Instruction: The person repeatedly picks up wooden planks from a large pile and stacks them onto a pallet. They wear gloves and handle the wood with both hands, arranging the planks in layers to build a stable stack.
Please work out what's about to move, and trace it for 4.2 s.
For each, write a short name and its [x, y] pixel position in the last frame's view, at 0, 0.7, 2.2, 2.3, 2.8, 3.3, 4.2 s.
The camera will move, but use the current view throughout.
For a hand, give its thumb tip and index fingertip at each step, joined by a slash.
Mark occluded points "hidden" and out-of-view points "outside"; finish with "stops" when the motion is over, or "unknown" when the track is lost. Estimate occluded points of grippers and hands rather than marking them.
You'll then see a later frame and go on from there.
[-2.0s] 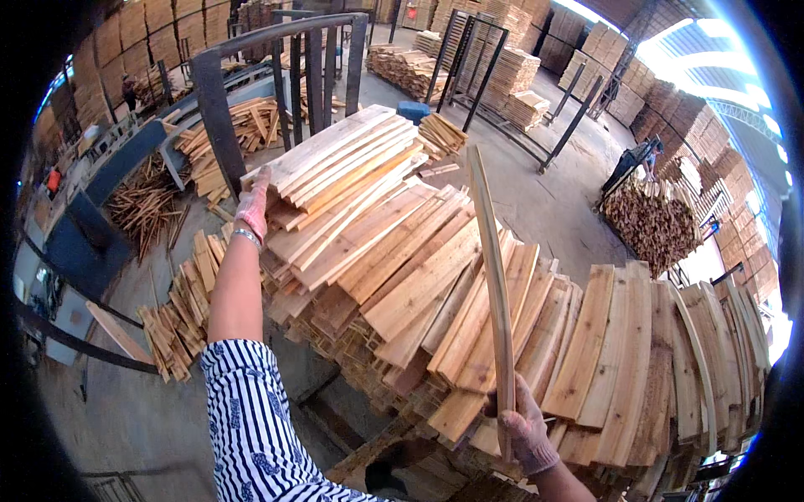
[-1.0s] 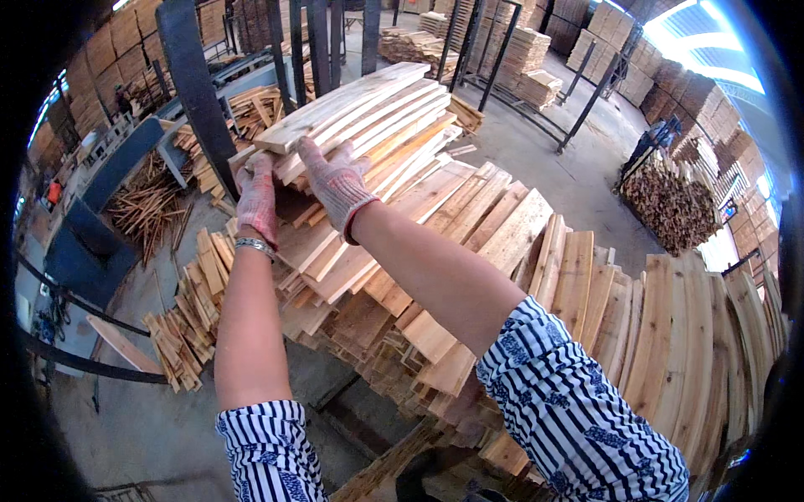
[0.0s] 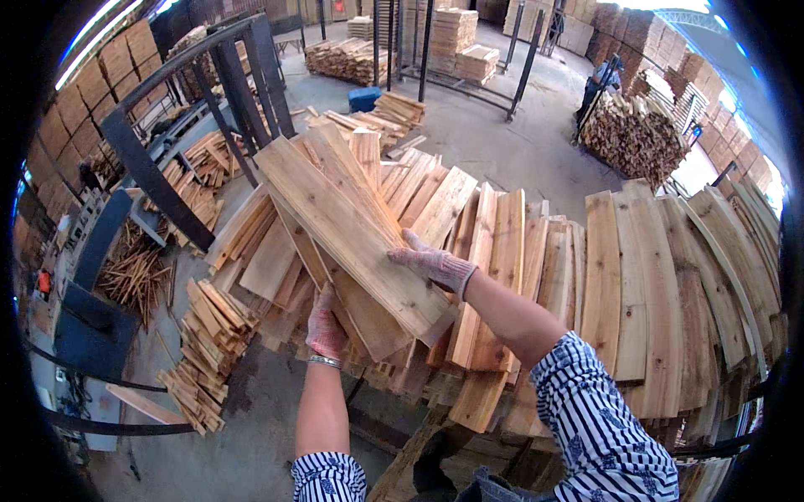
pale wooden plank: [352, 236] [422, 398] hidden hidden hidden hidden hidden
bundle of pale wooden planks: [352, 245] [429, 399] [669, 480] [659, 501] outside outside [666, 384]
left hand: [329, 286]/[329, 273] [381, 402]/[413, 386] [713, 435]/[710, 433] [710, 464]/[700, 470] [717, 416]/[715, 396] [700, 351]/[704, 321] [700, 338]/[704, 318]
right hand: [386, 252]/[403, 234] [455, 462]/[468, 406] unknown

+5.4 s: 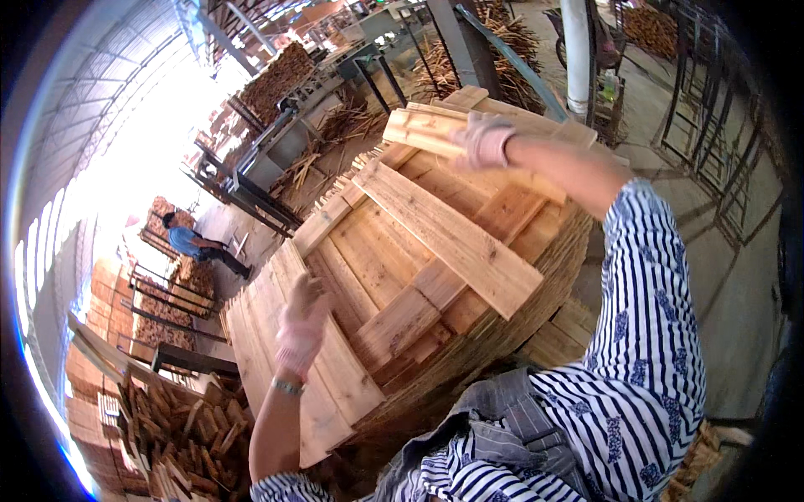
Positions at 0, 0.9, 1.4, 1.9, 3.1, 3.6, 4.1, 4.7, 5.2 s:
bundle of pale wooden planks: [446, 232] [463, 168] [408, 250] [389, 256] [389, 256] [389, 256] [389, 256] hidden hidden
left hand: [328, 299]/[307, 274] [357, 270]/[327, 259] [329, 287]/[313, 278] [332, 283]/[316, 276] [343, 271]/[332, 270] [373, 312]/[351, 303] outside outside outside
right hand: [464, 169]/[454, 131] [439, 178]/[425, 139] [367, 257]/[371, 220] [472, 168]/[454, 121] [429, 168]/[428, 142] [321, 393]/[288, 399] outside outside outside

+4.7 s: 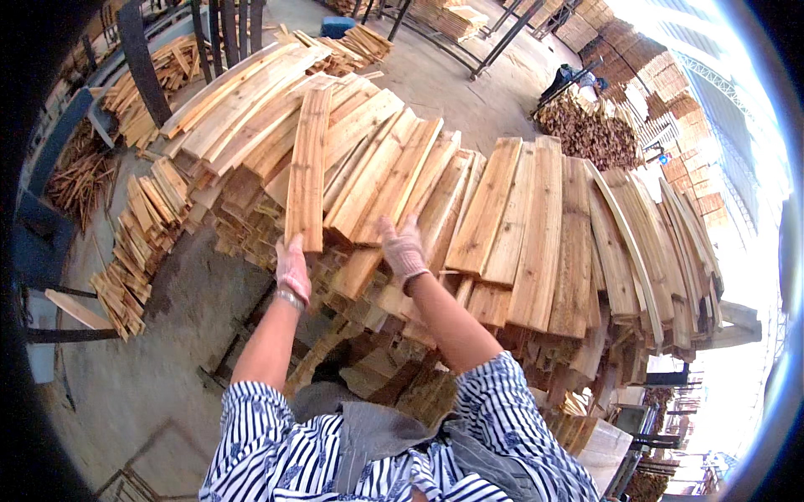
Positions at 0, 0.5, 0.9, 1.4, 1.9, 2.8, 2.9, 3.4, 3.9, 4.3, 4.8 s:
orange plank with a dark mark: [308, 169] [327, 144] [355, 138] [415, 146] [443, 159] [528, 237] [586, 244] [483, 270] [525, 370] [647, 479] [624, 371]
orange wooden plank: [402, 179] [397, 174] [400, 169] [411, 160] [407, 155] [365, 223] [369, 249] [377, 262] [399, 282] [421, 400] [607, 385]
knotty tan wooden plank: hidden hidden hidden hidden hidden [289, 279] [290, 320] [323, 298] hidden hidden hidden
left hand: [300, 231]/[290, 235] [334, 212]/[323, 212] [361, 218]/[322, 200] [378, 199]/[361, 196] [366, 190]/[368, 195] [339, 238]/[337, 240] [337, 271]/[336, 269] [324, 264]/[326, 262] [354, 308]/[353, 292] [389, 304]/[391, 272] [582, 352]/[582, 330]
right hand: [381, 218]/[411, 214] [376, 228]/[408, 223] [382, 225]/[406, 227] [364, 226]/[392, 225] [342, 235]/[380, 227] [352, 268]/[326, 265] [361, 298]/[339, 296] [376, 317]/[360, 305] [384, 327]/[382, 300] [461, 378]/[475, 321] [579, 397]/[593, 400]

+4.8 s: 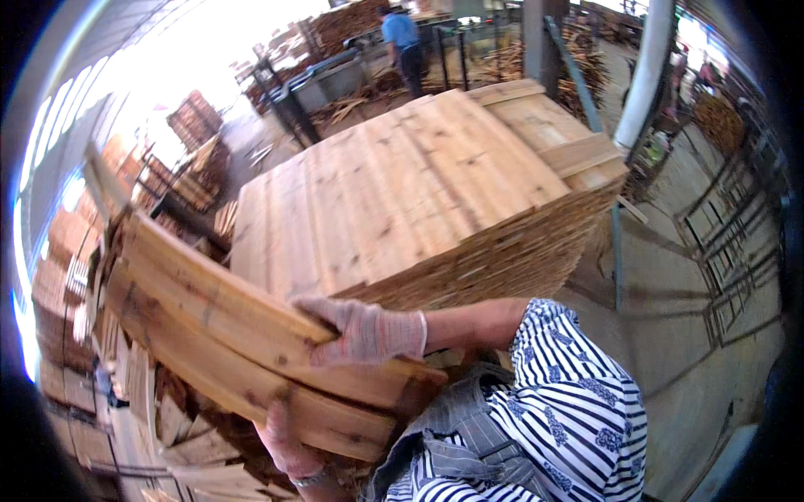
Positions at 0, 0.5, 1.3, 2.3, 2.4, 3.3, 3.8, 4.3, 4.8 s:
orange plank with a dark mark: [239, 370] [346, 196] [344, 222] [355, 215] [355, 211] [350, 216] [353, 215] [288, 221] [244, 304]
orange wooden plank: [270, 320] [504, 144] [522, 162] [540, 180] stops
knotty tan wooden plank: hidden [376, 214] [371, 235] [508, 174] [508, 171] [501, 185] [510, 189] [537, 172] [535, 262]
left hand: [274, 404]/[255, 379] [334, 194]/[343, 190] [336, 212]/[345, 210] [370, 195]/[337, 174] [376, 207]/[340, 175] [369, 222]/[347, 190] [374, 218]/[351, 188] [310, 209]/[306, 201] [207, 266]/[226, 250]
right hand: [313, 360]/[299, 306] [502, 137]/[503, 129] [504, 162]/[514, 149] [479, 167]/[493, 136] [487, 168]/[496, 134] [499, 154]/[496, 128] [517, 150]/[523, 134] [528, 139]/[528, 124] [578, 229]/[580, 239]

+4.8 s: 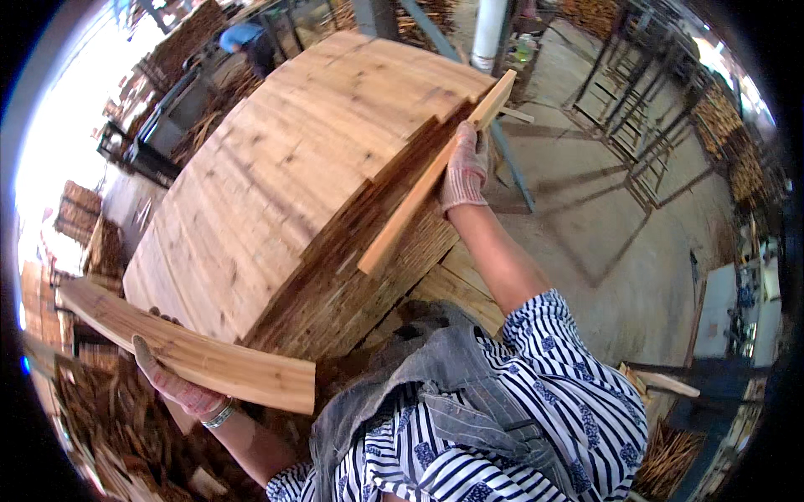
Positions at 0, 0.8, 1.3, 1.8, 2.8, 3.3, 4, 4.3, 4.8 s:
orange plank with a dark mark: [188, 354] [269, 387] [248, 346] [253, 341] [168, 218] [178, 218] [154, 237] stops
knotty tan wooden plank: [440, 169] [405, 161] [498, 143] [413, 106] [339, 123] [328, 106] [260, 104] [251, 108] [229, 256]
left hand: [138, 339]/[148, 313] [223, 400]/[227, 398] [213, 357]/[224, 378] [235, 366]/[215, 361] [172, 219]/[163, 196] [173, 222]/[170, 207] [159, 207]/[148, 206] [236, 245]/[222, 235] outside
right hand: [468, 119]/[475, 129] [424, 125]/[421, 132] [517, 105]/[512, 108] [391, 75]/[407, 40] [374, 141]/[360, 110] [365, 110]/[332, 92] [293, 84]/[266, 89] [288, 86]/[265, 87] [241, 348]/[222, 363]

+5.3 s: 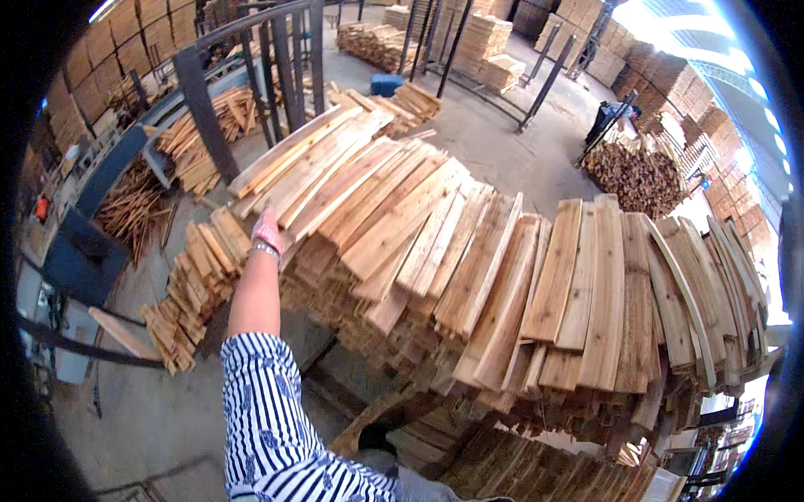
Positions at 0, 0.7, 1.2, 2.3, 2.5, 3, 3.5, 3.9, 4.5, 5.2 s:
light tan wooden plank: [314, 169] [327, 244] [418, 355] [622, 464] [601, 443] [609, 432] [613, 432] [621, 413] [635, 378] hidden
light tan wooden plank: hidden [347, 245] [432, 373] outside outside outside outside outside [606, 461] hidden
left hand: [293, 230]/[279, 207] [324, 319]/[336, 319] [369, 428]/[378, 411] [617, 428]/[655, 443] [596, 432]/[621, 444] [591, 442]/[618, 447] [601, 427]/[629, 432] [613, 444]/[631, 437] [466, 282]/[462, 279] [385, 185]/[381, 198]
right hand: outside/[498, 496] [447, 419]/[452, 399] [419, 379]/[418, 353] outside outside outside outside outside [533, 374]/[539, 362] [457, 180]/[462, 188]

